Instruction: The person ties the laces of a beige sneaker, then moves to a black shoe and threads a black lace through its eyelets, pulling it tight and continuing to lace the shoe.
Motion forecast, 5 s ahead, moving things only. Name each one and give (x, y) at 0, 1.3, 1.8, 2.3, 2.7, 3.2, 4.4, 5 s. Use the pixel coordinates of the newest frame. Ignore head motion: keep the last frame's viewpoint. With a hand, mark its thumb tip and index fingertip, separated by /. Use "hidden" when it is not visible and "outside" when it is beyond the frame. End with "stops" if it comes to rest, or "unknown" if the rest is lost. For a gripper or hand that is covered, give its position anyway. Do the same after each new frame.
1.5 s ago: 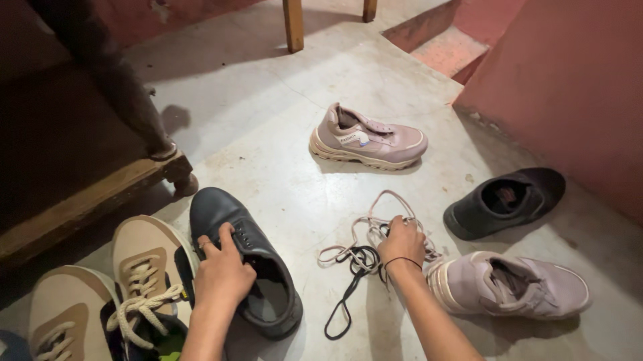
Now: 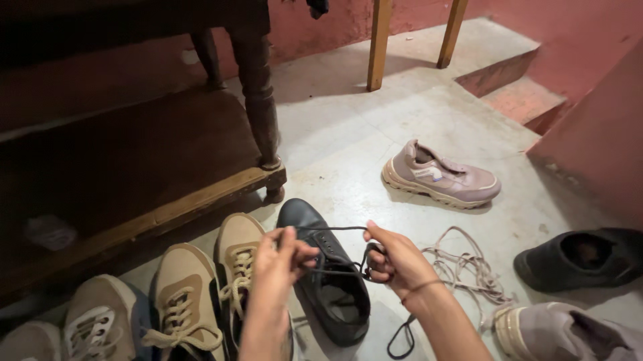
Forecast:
black leather shoe: (325, 271) (327, 260) (323, 264) (331, 265) (329, 266) (334, 270) (340, 275) (339, 276)
black shoelace: (337, 251) (375, 283) (374, 280) (380, 279) (376, 286) (373, 269) (372, 270) (367, 233)
left hand: (290, 229)/(298, 235) (324, 258)/(308, 237) (314, 280)/(308, 245) (325, 282)/(295, 249) (329, 273)/(296, 249) (336, 273)/(306, 250) (339, 279)/(313, 258) (331, 272)/(311, 251)
right hand: (370, 222)/(367, 242) (373, 275)/(357, 251) (373, 252)/(382, 245) (376, 239)/(381, 240) (332, 246)/(338, 238) (355, 223)/(349, 213) (338, 253)/(334, 251) (327, 253)/(326, 252)

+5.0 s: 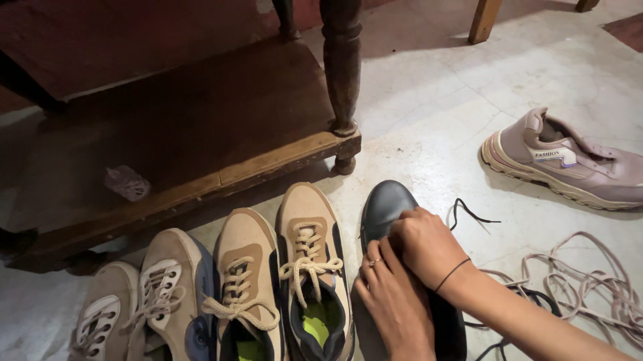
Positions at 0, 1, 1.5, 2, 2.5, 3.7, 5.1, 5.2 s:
black shoelace: (457, 226) (460, 221) (459, 216) (452, 255) (460, 215) (454, 250) (433, 243) (425, 250)
left hand: (403, 265)/(381, 237) (393, 250)/(388, 234) (395, 250)/(390, 236) (395, 249)/(392, 235) (397, 251)/(393, 234) (399, 250)/(396, 234) (405, 261)/(385, 231) (404, 249)/(394, 243)
right hand: (400, 241)/(399, 240) (400, 257)/(407, 243) (404, 249)/(411, 243) (467, 250)/(469, 228) (418, 242)/(414, 229) (431, 254)/(442, 261) (394, 269)/(376, 265) (416, 242)/(405, 237)

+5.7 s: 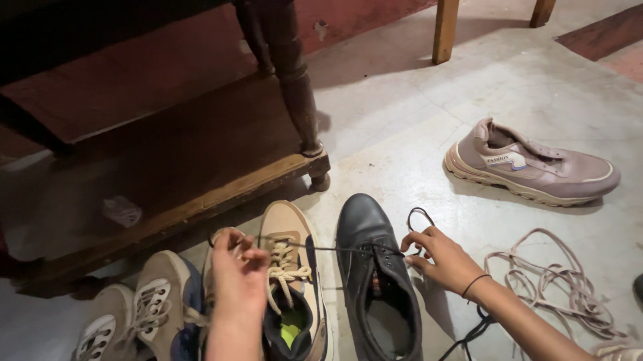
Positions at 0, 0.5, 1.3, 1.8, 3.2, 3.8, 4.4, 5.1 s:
black leather shoe: (378, 278) (378, 278) (378, 278) (383, 276) (384, 279) (381, 276) (388, 271) (393, 280)
black shoelace: (342, 250) (378, 240) (364, 175) (391, 236) (386, 242) (387, 240) (390, 229) (384, 233)
left hand: (226, 231)/(235, 237) (373, 231)/(367, 213) (353, 163)/(342, 157) (378, 242)/(374, 243) (383, 261)/(376, 254) (375, 257)/(374, 254) (386, 262)/(385, 258) (372, 201)/(379, 201)
right hand: (408, 263)/(405, 251) (416, 231)/(412, 237) (440, 242)/(461, 267) (403, 240)/(393, 243) (392, 245)/(398, 243) (391, 254)/(393, 244) (386, 194)/(375, 197) (396, 262)/(393, 247)

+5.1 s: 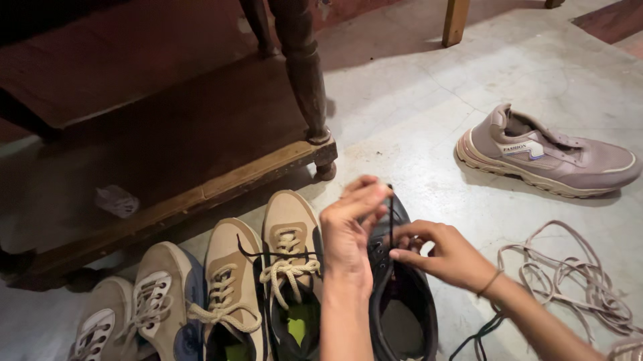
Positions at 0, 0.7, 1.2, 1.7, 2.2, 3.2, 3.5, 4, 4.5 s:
black shoelace: (391, 226) (412, 261) (397, 257) (413, 250) (413, 264) (435, 194) (444, 250) (448, 267) (409, 252)
left hand: (379, 191)/(386, 191) (390, 257)/(379, 260) (398, 284)/(383, 263) (389, 248)/(382, 257) (402, 293)/(395, 293) (372, 225)/(385, 228) (421, 296)/(418, 304) (389, 267)/(374, 264) (404, 287)/(382, 269)
right hand: (400, 253)/(396, 237) (435, 229)/(459, 208) (398, 259)/(404, 256) (450, 209)/(443, 225) (424, 246)/(413, 255) (514, 200)/(494, 172) (509, 182)/(489, 175) (473, 196)/(453, 191) (406, 244)/(401, 245)

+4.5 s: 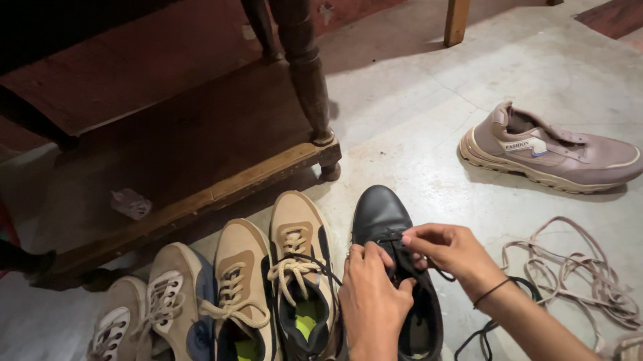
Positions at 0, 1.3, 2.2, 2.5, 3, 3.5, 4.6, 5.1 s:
black shoelace: (412, 251) (385, 254) (381, 255) (380, 254) (366, 249) (385, 244) (358, 234) (386, 244)
left hand: (407, 284)/(386, 268) (373, 256)/(372, 248) (375, 258)/(372, 248) (377, 243)/(371, 248) (348, 245)/(345, 242) (374, 247)/(367, 239) (332, 229)/(326, 234) (376, 249)/(365, 252)
right hand: (409, 242)/(405, 244) (394, 254)/(398, 252) (389, 255)/(393, 251) (389, 259)/(394, 250) (387, 258)/(405, 240) (398, 273)/(413, 246) (427, 257)/(408, 246) (426, 257)/(407, 244)

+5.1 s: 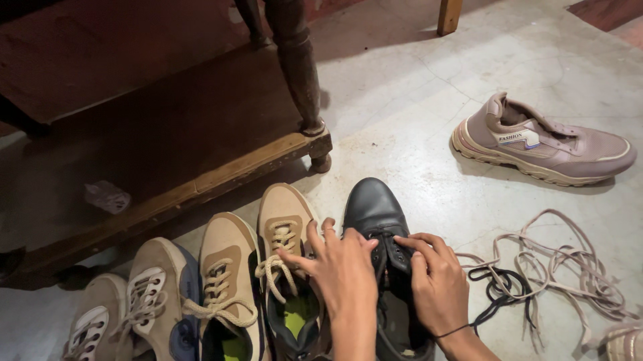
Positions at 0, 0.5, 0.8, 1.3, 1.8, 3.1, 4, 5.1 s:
black shoelace: (380, 239) (353, 241) (350, 244) (412, 218) (435, 253) (391, 246) (363, 247) (358, 240)
left hand: (369, 244)/(357, 247) (337, 239)/(324, 230) (333, 224)/(329, 218) (383, 204)/(421, 223) (415, 266)/(418, 262) (408, 234)/(408, 234) (407, 268)/(402, 259) (391, 247)/(385, 247)
right hand: (420, 253)/(400, 239) (379, 271)/(388, 257) (362, 292)/(368, 282) (451, 187)/(453, 222) (495, 192)/(481, 196) (405, 246)/(400, 241) (414, 254)/(404, 238) (414, 250)/(408, 242)

